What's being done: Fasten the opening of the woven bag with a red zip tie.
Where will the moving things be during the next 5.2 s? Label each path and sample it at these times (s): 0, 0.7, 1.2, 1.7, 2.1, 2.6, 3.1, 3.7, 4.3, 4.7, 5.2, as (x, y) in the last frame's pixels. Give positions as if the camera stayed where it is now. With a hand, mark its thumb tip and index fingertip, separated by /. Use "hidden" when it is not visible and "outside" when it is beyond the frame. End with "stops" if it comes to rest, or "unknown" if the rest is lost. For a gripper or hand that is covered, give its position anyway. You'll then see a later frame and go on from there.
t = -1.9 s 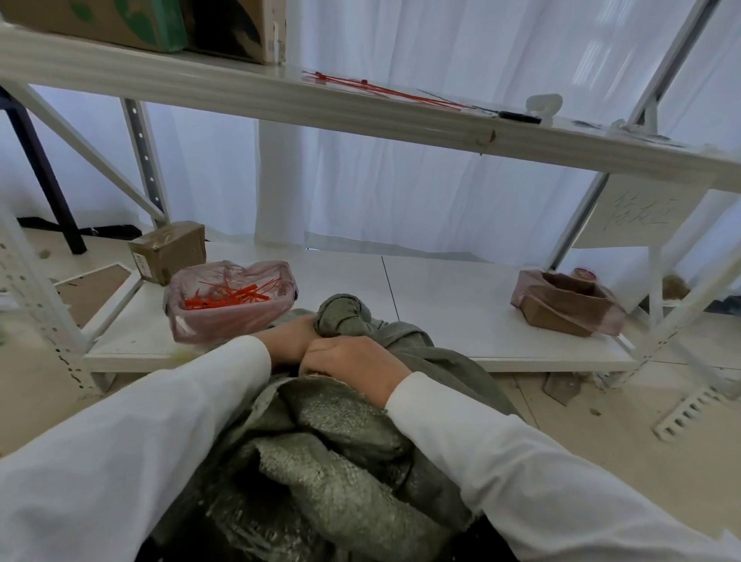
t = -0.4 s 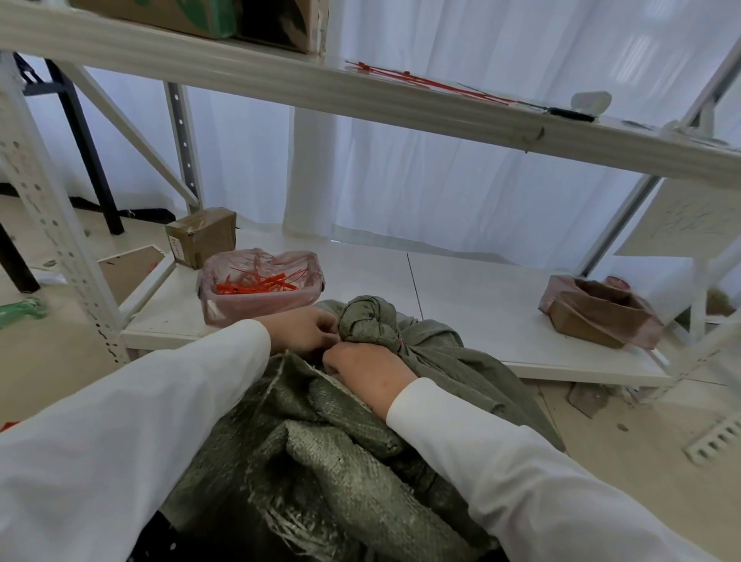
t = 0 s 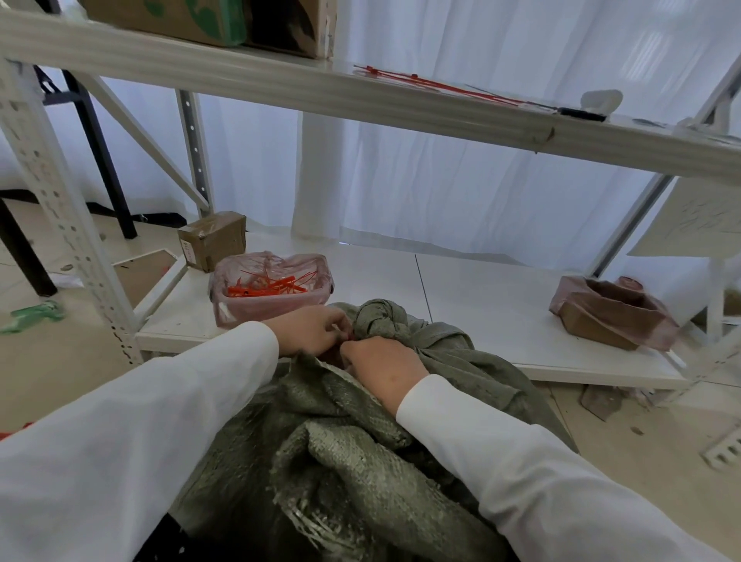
left hand: (342, 331)/(350, 337) (341, 336)/(351, 339) (339, 332)/(335, 341) (330, 328)/(325, 331) (331, 335)/(331, 335) (332, 321)/(326, 333) (337, 312)/(330, 327) (339, 312)/(333, 324) (341, 313)/(335, 323) (339, 310)/(335, 329) (336, 310)/(335, 330)
right hand: (346, 358)/(347, 361) (356, 341)/(353, 347) (347, 338)/(360, 347) (355, 343)/(353, 347) (360, 329)/(360, 337) (356, 330)/(356, 341) (361, 333)/(364, 342) (364, 327)/(369, 341) stops

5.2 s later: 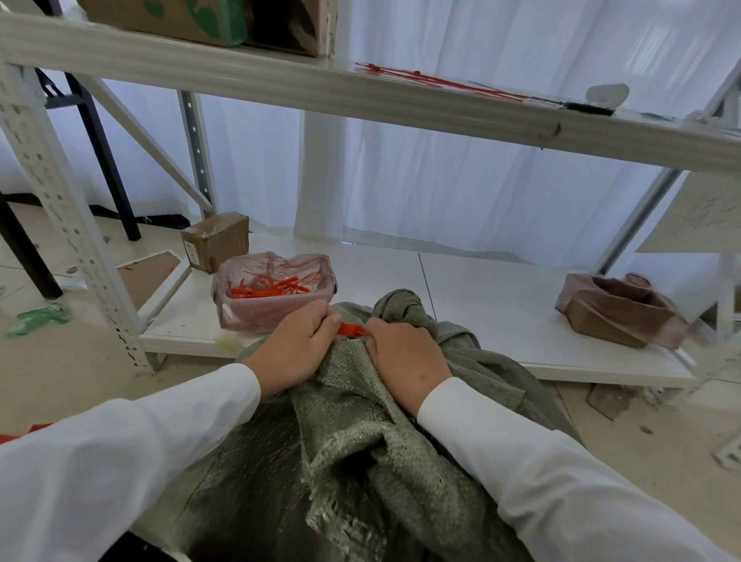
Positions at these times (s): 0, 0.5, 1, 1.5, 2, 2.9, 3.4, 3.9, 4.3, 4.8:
red zip tie: (351, 330) (352, 331) (360, 337) (362, 345) (363, 335) hidden hidden (395, 350) (395, 349) (407, 337)
left hand: (340, 311)/(338, 331) (343, 313)/(342, 328) (361, 313)/(358, 340) (372, 333)/(375, 344) (362, 321)/(362, 339) (366, 351)/(355, 369) (378, 347)/(356, 370) (381, 346)/(362, 362) (374, 346)/(354, 362) (374, 317)/(394, 329)
right hand: (368, 326)/(372, 342) (368, 326)/(373, 342) (366, 338)/(372, 350) (374, 336)/(374, 342) (371, 348)/(365, 315) (393, 368)/(392, 370) (365, 347)/(387, 354) (375, 345)/(389, 360) (386, 339)/(392, 360) (391, 330)/(409, 345)

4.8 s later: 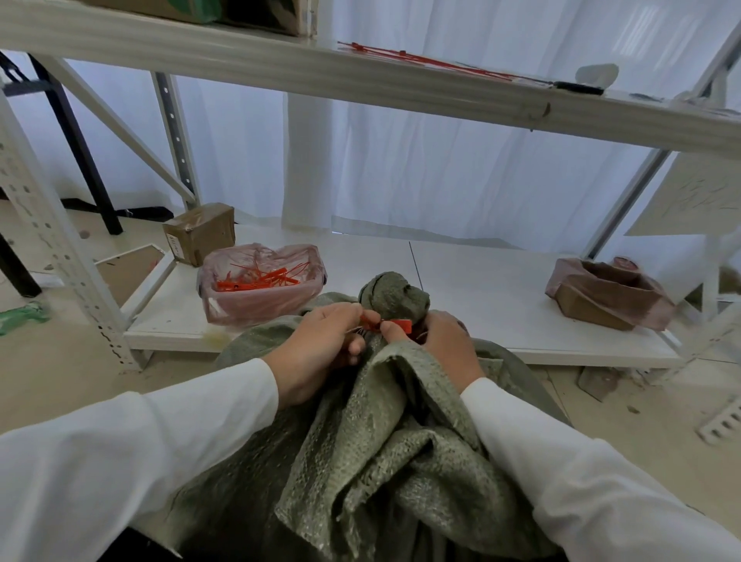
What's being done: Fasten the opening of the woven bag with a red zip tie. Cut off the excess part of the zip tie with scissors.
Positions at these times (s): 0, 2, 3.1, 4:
green woven bag: (368, 438) (370, 416) stops
red zip tie: (397, 327) (367, 344) (364, 345) (362, 349)
black-handled scissors: (568, 86) (581, 71) (401, 384) (401, 378)
left hand: (363, 308)/(383, 320) (354, 339)/(333, 356) (334, 348)/(315, 358) (313, 337)/(293, 341)
right hand: (380, 320)/(399, 335) (583, 84)/(609, 67) (374, 362)/(379, 398) (375, 373)/(403, 389)

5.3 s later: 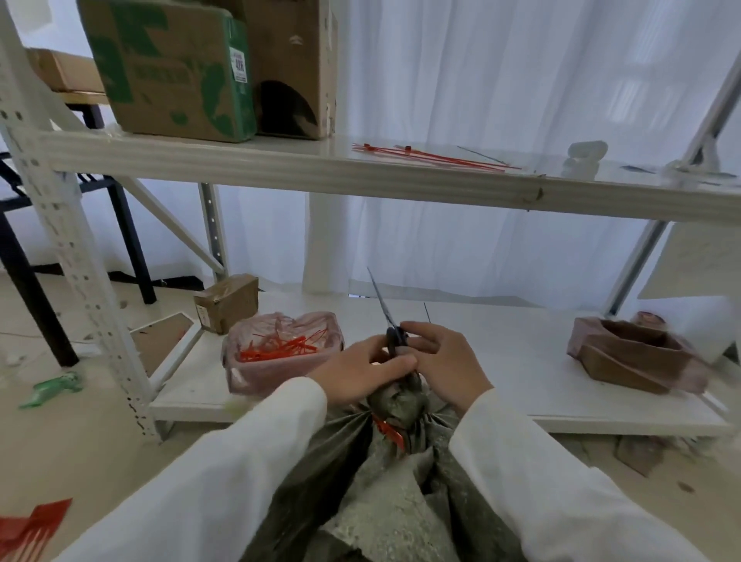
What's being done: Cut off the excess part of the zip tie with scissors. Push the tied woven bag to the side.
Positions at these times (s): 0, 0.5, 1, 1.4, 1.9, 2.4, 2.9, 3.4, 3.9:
green woven bag: (388, 487) (414, 436) (411, 433) (399, 476) (454, 498) (635, 499) (717, 541) (738, 525) outside
red zip tie: (390, 432) (390, 432) (390, 432) (402, 422) (479, 421) (653, 440) outside outside outside
black-handled scissors: (391, 324) (545, 156) (527, 170) (534, 171) stops
left hand: (418, 356)/(410, 346) (400, 404)/(392, 355) (395, 410)/(397, 392) (397, 400)/(385, 381) (457, 375)/(452, 354) (557, 437)/(530, 417) (498, 438)/(483, 423) (489, 444)/(479, 432) (484, 419)/(476, 370)
right hand: (396, 355)/(397, 327) (537, 158)/(535, 175) (532, 157)/(529, 158) (386, 397)/(406, 368) (455, 408)/(475, 366) (670, 392)/(706, 342) (629, 524)/(629, 443) (660, 476)/(658, 428) (583, 426)/(603, 399)

